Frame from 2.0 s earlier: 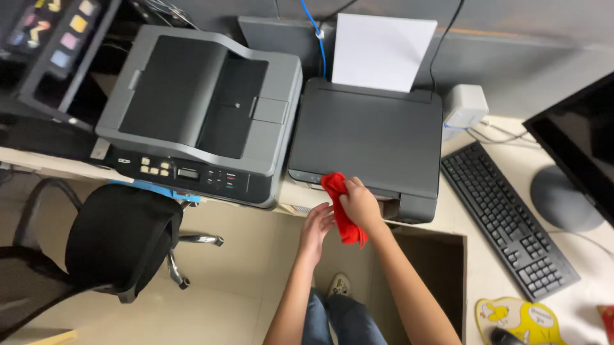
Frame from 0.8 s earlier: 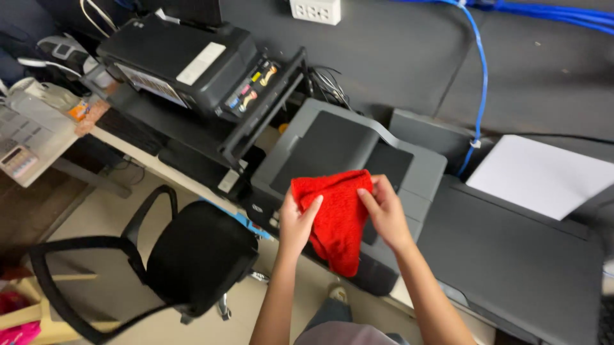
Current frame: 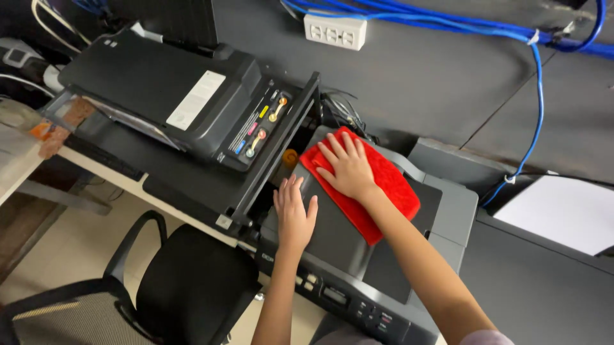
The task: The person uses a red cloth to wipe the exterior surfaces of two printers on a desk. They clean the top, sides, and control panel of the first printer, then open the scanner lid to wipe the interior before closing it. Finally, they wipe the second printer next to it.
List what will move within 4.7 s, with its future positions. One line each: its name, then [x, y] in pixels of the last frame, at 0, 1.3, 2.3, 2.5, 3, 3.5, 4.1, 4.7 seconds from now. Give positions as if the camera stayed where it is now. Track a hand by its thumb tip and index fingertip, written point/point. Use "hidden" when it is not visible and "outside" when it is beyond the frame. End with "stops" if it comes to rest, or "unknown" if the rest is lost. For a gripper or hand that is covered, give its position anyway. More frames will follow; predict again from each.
red cloth: [369, 187] [378, 173] [333, 224] [339, 227] [348, 235] [366, 237] [371, 182] [374, 248]
left hand: [315, 197]/[300, 178] [321, 199]/[307, 181] [287, 223]/[291, 218] [270, 233]/[275, 229] [275, 230]/[280, 226] [297, 219]/[299, 211] [319, 208]/[312, 193] [322, 203]/[313, 186]
right hand: [319, 169]/[323, 141] [337, 142]/[346, 132] [279, 248]/[258, 227] [283, 248]/[269, 227] [298, 260]/[281, 232] [319, 255]/[304, 227] [336, 160]/[336, 137] [319, 248]/[320, 216]

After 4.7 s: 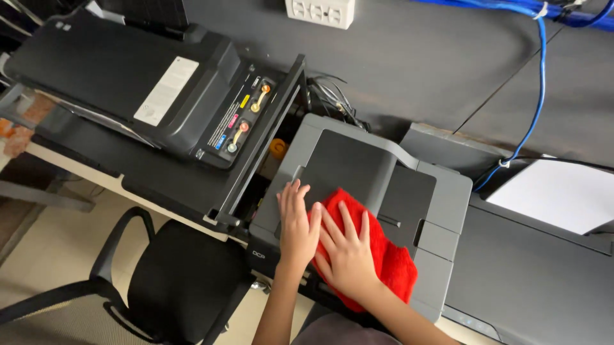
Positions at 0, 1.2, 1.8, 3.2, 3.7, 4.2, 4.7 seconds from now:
red cloth: [374, 251] [405, 186] [412, 249] [345, 220] [346, 208] [354, 203] [349, 208]
black printer document feeder lid: [343, 190] [363, 199] [448, 217] [428, 236] stops
left hand: [317, 204]/[307, 186] [329, 203]/[332, 180] [440, 250]/[447, 228] [338, 246]/[347, 220] [311, 194]/[311, 178] stops
right hand: [315, 253]/[316, 218] [405, 154]/[415, 132] [408, 184]/[400, 178] [342, 190]/[349, 165] [341, 162]/[341, 142] [335, 157]/[340, 144] [360, 161]/[365, 150]

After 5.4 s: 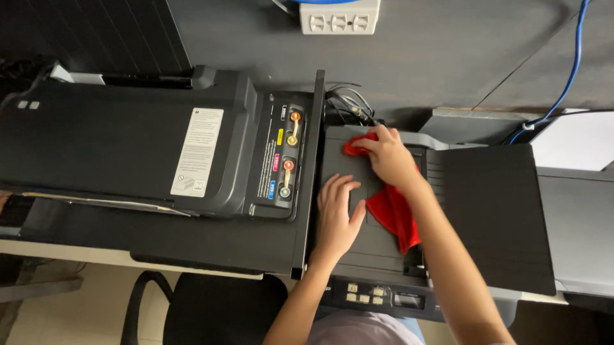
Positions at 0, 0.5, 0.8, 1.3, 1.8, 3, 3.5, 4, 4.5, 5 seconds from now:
red cloth: [391, 203] [407, 208] [403, 190] [402, 211] [408, 203] [418, 224] [428, 224] [426, 226] [431, 257] [476, 264]
left hand: [363, 202]/[357, 185] [363, 202]/[358, 184] [365, 203]/[359, 185] [356, 197]/[343, 175] [346, 195]/[336, 175] [336, 205]/[339, 189] [337, 205]/[340, 190] [339, 206]/[343, 192] [344, 206]/[347, 193] [349, 208]/[352, 195]
right hand: [375, 153]/[359, 140] [387, 154]/[392, 143] [366, 144]/[366, 140] [363, 174]/[358, 171] [362, 157]/[359, 154] [359, 206]/[352, 200] [373, 202]/[363, 198] [365, 206]/[358, 197] [375, 265]/[362, 249] [414, 285]/[396, 269]

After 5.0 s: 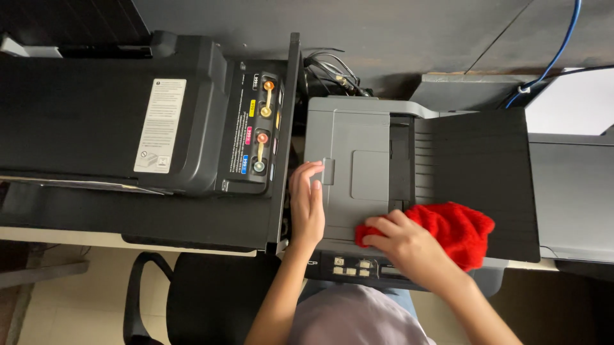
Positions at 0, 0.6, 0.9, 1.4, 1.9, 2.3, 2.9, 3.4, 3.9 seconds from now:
red cloth: [441, 232] [389, 195] [395, 163] [416, 211] [415, 184] [414, 178] [413, 175] stops
left hand: [317, 181]/[321, 168] [328, 186]/[327, 170] [358, 195]/[351, 174] [373, 188]/[367, 167] [394, 163]/[385, 139] [382, 159]/[376, 133] stops
right hand: [382, 254]/[365, 240] [347, 201]/[338, 170] [361, 133]/[366, 110] [365, 205]/[355, 182] [395, 139]/[390, 118] [398, 137]/[400, 124] [388, 136]/[382, 123] [388, 131]/[391, 125] [382, 130]/[378, 122]

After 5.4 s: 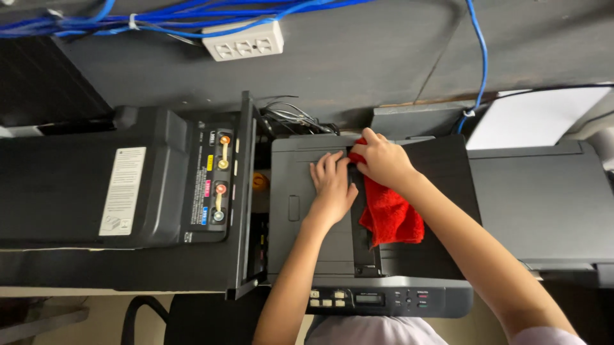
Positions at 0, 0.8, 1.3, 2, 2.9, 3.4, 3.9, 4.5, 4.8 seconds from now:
red cloth: [389, 201] [394, 220] [382, 209] [398, 257] [413, 273] [413, 270] [407, 274] [428, 294] [430, 292]
left hand: [353, 185]/[347, 159] [346, 183]/[346, 155] [345, 185]/[345, 156] [355, 223]/[353, 192] [354, 221]/[353, 194] [354, 223]/[354, 198] [353, 223]/[352, 198] [359, 231]/[358, 203] [360, 231]/[358, 202]
right hand: [359, 165]/[354, 153] [372, 217]/[359, 213] [356, 177]/[353, 166] [373, 206]/[364, 196] [385, 249]/[377, 243] [378, 243]/[374, 232] [372, 243]/[367, 239] [384, 278]/[375, 267] [384, 279]/[380, 272]

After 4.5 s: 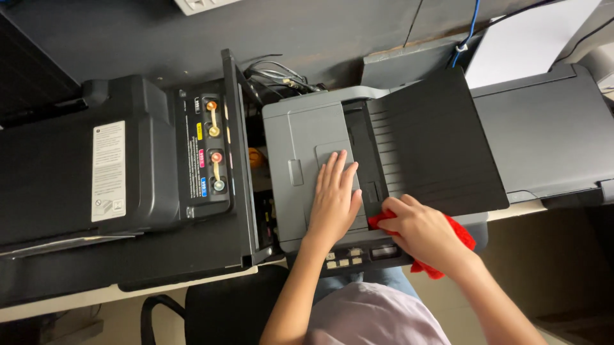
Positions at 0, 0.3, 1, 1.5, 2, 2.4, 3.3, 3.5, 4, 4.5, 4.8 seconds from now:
red cloth: [434, 241] [435, 241] [389, 160] [392, 168] [424, 156] [404, 161] [401, 184] [396, 176] [393, 171] [427, 156] [399, 169]
black printer document feeder lid: [436, 149] [436, 149] [436, 149] [436, 149] [437, 166] [435, 162] [435, 162] [435, 162] [435, 162] [424, 162] [431, 160]
left hand: [358, 191]/[354, 162] [359, 191]/[354, 162] [361, 108]/[363, 80] [384, 81]/[386, 90] [381, 78]/[389, 90] [378, 76]/[388, 88] [379, 79]/[387, 100] stops
right hand: [388, 233]/[378, 224] [388, 235]/[384, 229] [372, 116]/[373, 95] [366, 133]/[380, 123] [416, 109]/[418, 105] [393, 124]/[391, 119] [388, 164]/[377, 148] [378, 140]/[373, 131] [370, 137]/[370, 135] [445, 115]/[444, 109] [397, 133]/[400, 128]

